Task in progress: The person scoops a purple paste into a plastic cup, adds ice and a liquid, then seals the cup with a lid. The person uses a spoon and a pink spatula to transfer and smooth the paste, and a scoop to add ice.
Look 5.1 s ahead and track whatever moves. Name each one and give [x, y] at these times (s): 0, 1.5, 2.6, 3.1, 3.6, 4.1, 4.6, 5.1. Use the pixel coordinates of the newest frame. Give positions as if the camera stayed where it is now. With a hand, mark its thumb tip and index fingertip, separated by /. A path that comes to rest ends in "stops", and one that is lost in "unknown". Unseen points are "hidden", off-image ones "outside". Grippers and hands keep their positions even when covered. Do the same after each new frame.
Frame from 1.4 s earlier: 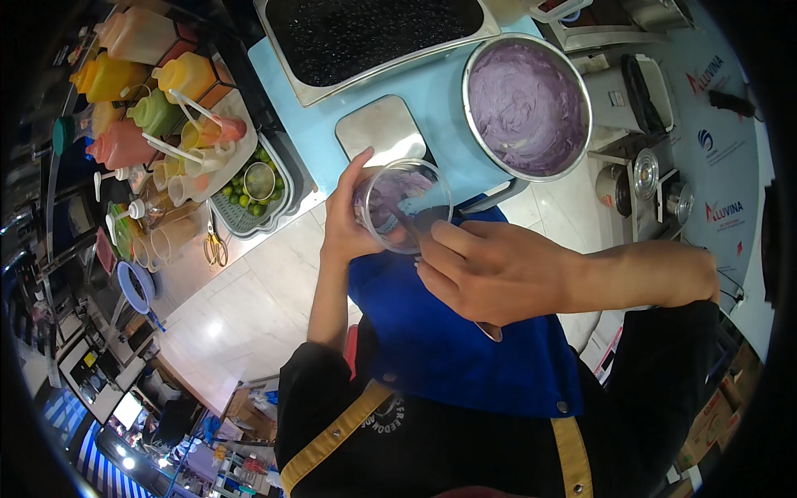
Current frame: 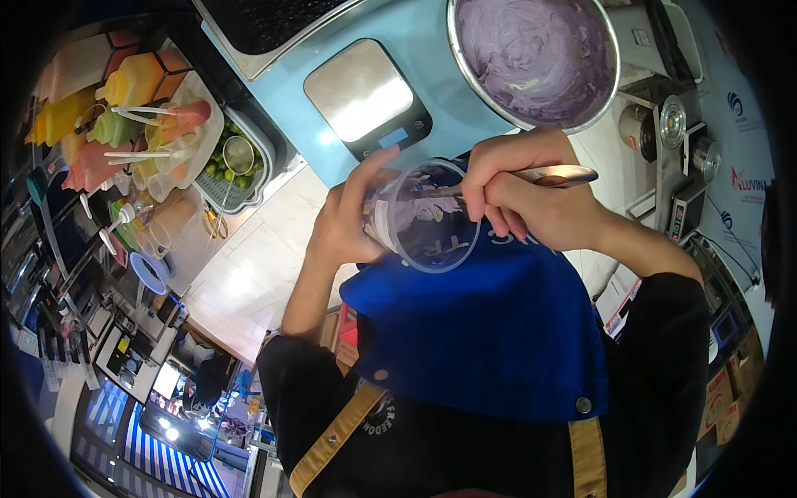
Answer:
clear plastic cup: [423, 215] [405, 270] [354, 213] [293, 132] [362, 95] stops
long metal spoon: [479, 187] [463, 283] [478, 277] [627, 87] [610, 108] [628, 120] stops
left hand: [408, 225]/[392, 146] [405, 254]/[385, 197] [371, 204]/[340, 143] [370, 120]/[290, 100] [349, 164]/[272, 180] [371, 201]/[324, 212] [479, 240]/[463, 238] [576, 122]/[563, 114]
right hand: [492, 191]/[478, 216] [486, 329]/[492, 323] [611, 255]/[605, 292] [685, 134]/[676, 126] [610, 107]/[615, 90] [593, 190]/[592, 188] [655, 126]/[652, 121] unknown

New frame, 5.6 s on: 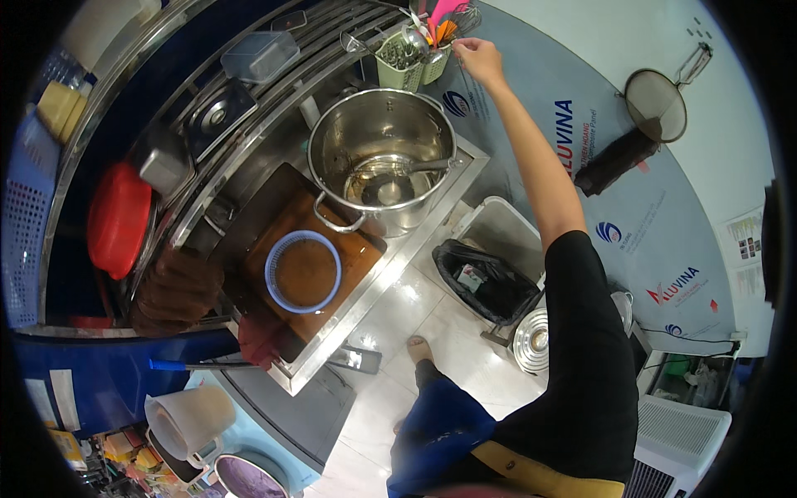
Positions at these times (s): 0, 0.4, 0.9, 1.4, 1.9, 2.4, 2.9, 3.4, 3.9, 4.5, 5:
light pink spatula: [440, 12] [430, 21] [439, 13] [449, 17] [468, 201] [311, 474] outside outside outside outside outside
left hand: [371, 411]/[364, 406] [370, 406]/[364, 402] [371, 403]/[366, 401] [376, 409]/[371, 407] [393, 474]/[389, 471] outside outside outside outside outside outside
right hand: [451, 46]/[453, 44] [433, 35]/[433, 30] [426, 30]/[433, 27] [463, 4]/[470, 6] [526, 114]/[502, 111] [343, 480]/[331, 465] outside outside outside outside outside

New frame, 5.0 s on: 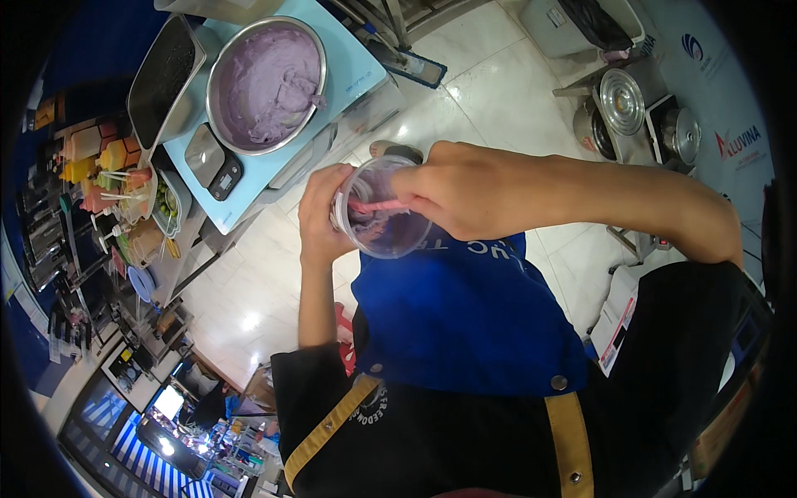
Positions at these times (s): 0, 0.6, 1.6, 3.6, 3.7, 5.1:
clear plastic cup: [381, 208] [373, 185] [200, 210] [206, 190] [203, 194] [201, 171]
light pink spatula: [386, 204] [386, 201] [296, 80] [328, 33] [314, 31] [213, 172]
left hand: [382, 218]/[348, 168] [365, 204]/[341, 154] [232, 196]/[192, 197] [228, 180]/[193, 174] [226, 184]/[192, 177] [217, 169]/[182, 160]
right hand: [417, 202]/[416, 197] [414, 206]/[408, 208] [344, 92]/[335, 93] [340, 29]/[359, 26] [337, 23]/[356, 23] [211, 173]/[218, 168]

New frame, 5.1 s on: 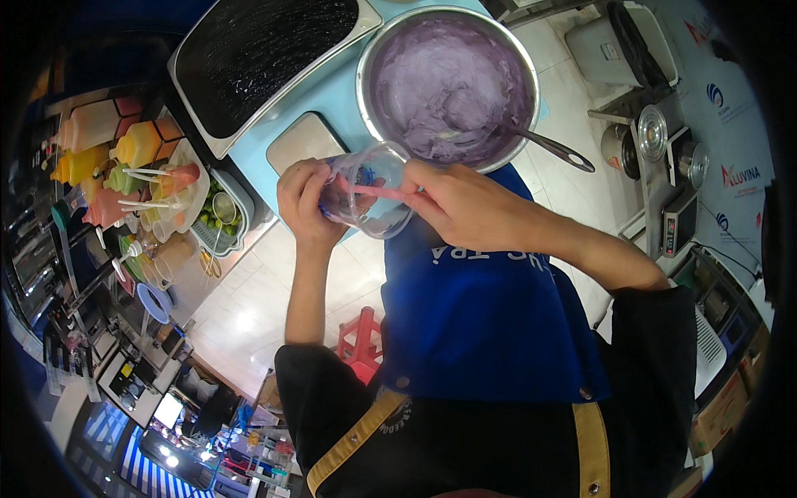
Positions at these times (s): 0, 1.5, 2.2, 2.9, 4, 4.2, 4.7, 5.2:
clear plastic cup: [370, 189] [303, 199] [284, 178] [284, 178] [309, 193] [320, 198] [343, 205] [363, 218]
light pink spatula: [384, 193] [391, 189] [503, 70] [505, 73] [516, 87] [359, 188] [324, 193] [379, 211]
left hand: [370, 186]/[329, 167] [320, 224]/[274, 163] [333, 189]/[244, 192] [318, 209]/[242, 207] [346, 199]/[292, 176] [348, 195]/[302, 176] [359, 197]/[294, 188] [364, 210]/[316, 199]
right hand: [412, 200]/[416, 192] [467, 187]/[473, 174] [542, 72]/[548, 60] [593, 79]/[601, 47] [591, 95]/[586, 103] [479, 173]/[476, 166] [382, 197]/[349, 183] [417, 213]/[426, 206]

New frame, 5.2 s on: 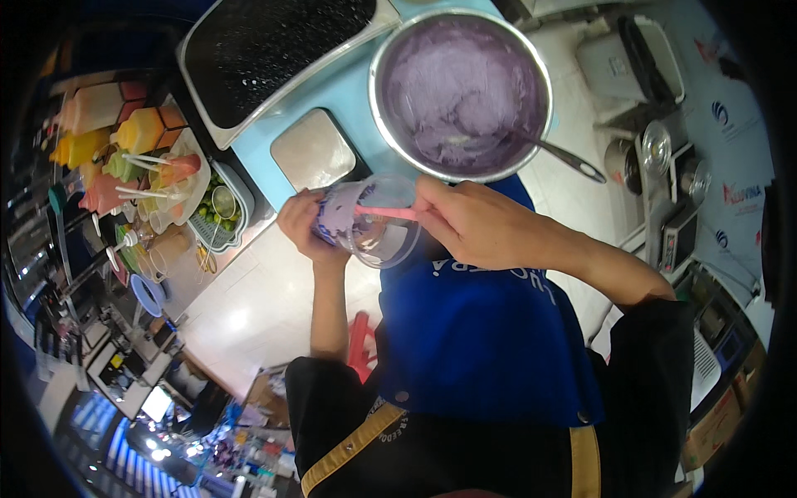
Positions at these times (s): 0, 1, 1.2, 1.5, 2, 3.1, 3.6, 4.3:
clear plastic cup: [369, 219] [258, 206] [258, 193] [325, 183] [304, 168] [308, 199] [288, 189] [238, 219]
light pink spatula: [386, 213] [316, 197] [326, 180] [353, 174] [304, 197] [302, 210] [295, 201] [313, 214]
left hand: [369, 212]/[321, 198] [264, 168]/[201, 164] [265, 154]/[197, 142] [324, 184]/[288, 128] [290, 149]/[269, 127] [302, 187]/[283, 157] [286, 190]/[262, 143] [262, 229]/[202, 189]
right hand: [426, 216]/[435, 209] [376, 215]/[376, 207] [386, 204]/[393, 188] [406, 188]/[410, 173] [351, 200]/[350, 206] [356, 230]/[360, 234] [348, 207]/[348, 214] [372, 206]/[371, 225]

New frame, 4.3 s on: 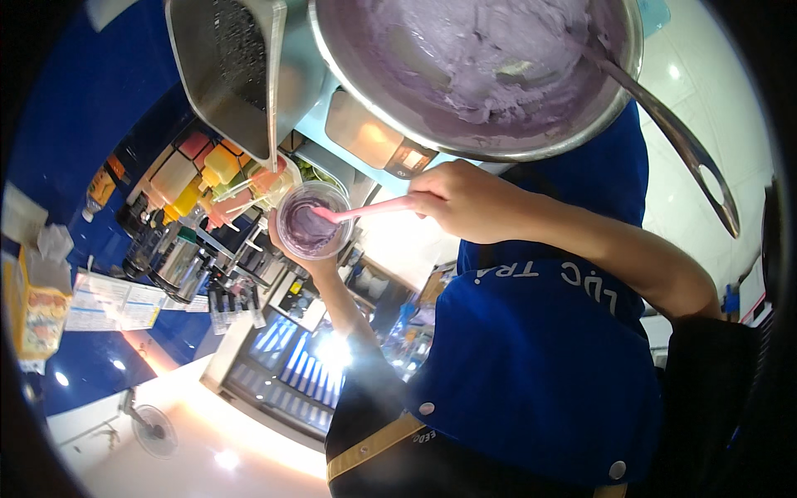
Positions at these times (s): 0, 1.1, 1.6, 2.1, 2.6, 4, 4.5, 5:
clear plastic cup: [314, 220] [337, 159] [337, 159] [343, 150] [367, 188] [425, 218] [415, 189] [338, 147]
light pink spatula: [367, 209] outside outside outside outside [410, 219] [501, 90] outside
left hand: [343, 213]/[272, 212] [395, 181]/[327, 197] [387, 188]/[319, 195] [384, 133]/[326, 141] [413, 191]/[339, 174] [454, 249]/[401, 181] [458, 211]/[385, 159] [369, 132]/[316, 136]

